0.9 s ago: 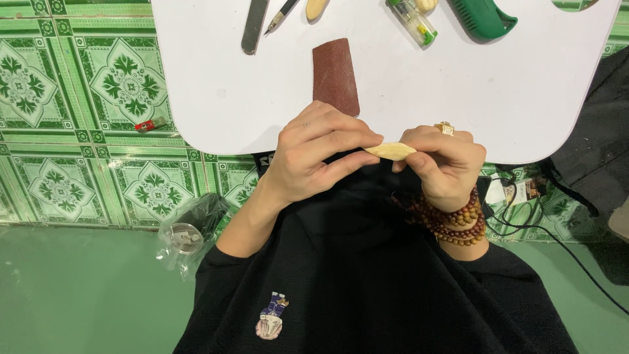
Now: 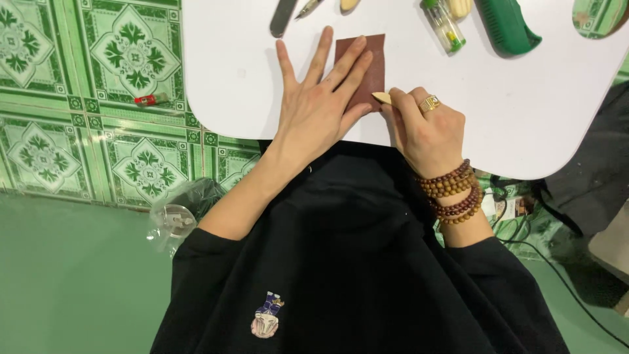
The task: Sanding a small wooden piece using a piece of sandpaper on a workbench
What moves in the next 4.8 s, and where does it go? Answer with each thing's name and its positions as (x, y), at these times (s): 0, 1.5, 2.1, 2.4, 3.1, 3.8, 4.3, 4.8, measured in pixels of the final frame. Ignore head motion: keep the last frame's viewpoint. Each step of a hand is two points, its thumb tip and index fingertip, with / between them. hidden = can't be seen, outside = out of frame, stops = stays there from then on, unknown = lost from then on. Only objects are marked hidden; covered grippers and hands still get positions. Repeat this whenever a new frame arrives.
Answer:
small pale tapered wooden piece: (386, 98) (383, 74) (389, 63) (390, 103) (416, 103) (416, 95) (389, 74) (393, 71)
left hand: (373, 108)/(369, 50) (371, 111)/(366, 51) (371, 112)/(370, 53) (371, 115)/(374, 56) stops
right hand: (385, 101)/(392, 94) (389, 69)/(404, 80) (395, 64)/(408, 68) (391, 109)/(404, 104) (416, 105)/(417, 100) (418, 97)/(417, 86) (406, 72)/(404, 75) (398, 67)/(412, 74)

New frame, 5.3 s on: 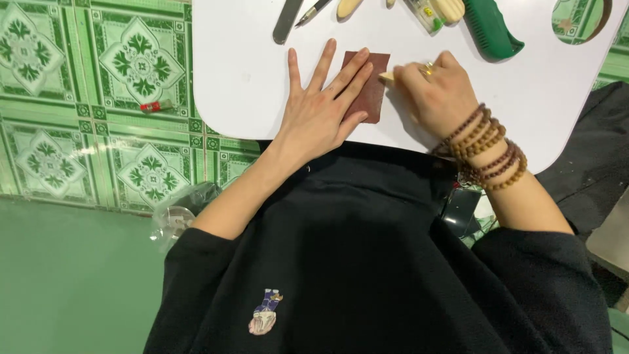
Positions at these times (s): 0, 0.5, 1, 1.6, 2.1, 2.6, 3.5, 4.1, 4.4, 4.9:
small pale tapered wooden piece: (390, 77) (389, 81) (407, 104) (430, 110) (420, 110) (399, 91) (387, 98) (401, 106) (388, 107) (393, 103)
reddish-brown sandpaper sheet: (364, 88) (364, 88) (364, 88) (364, 88) (364, 88) (364, 88) (364, 88) (385, 85) (374, 86) (375, 86)
left hand: (368, 115)/(371, 62) (368, 115)/(372, 62) (370, 119)/(376, 66) (372, 116)/(376, 65) (374, 116)/(377, 64) (373, 117)/(376, 64) (372, 117)/(373, 63) (384, 106)/(387, 67) (378, 107)/(381, 68) (377, 107)/(381, 68)
right hand: (388, 86)/(400, 80) (381, 90)/(402, 94) (412, 106)/(410, 101) (439, 109)/(428, 105) (429, 109)/(421, 100) (403, 96)/(403, 78) (396, 96)/(398, 97) (403, 113)/(409, 98) (388, 112)/(394, 106) (395, 109)/(395, 101)

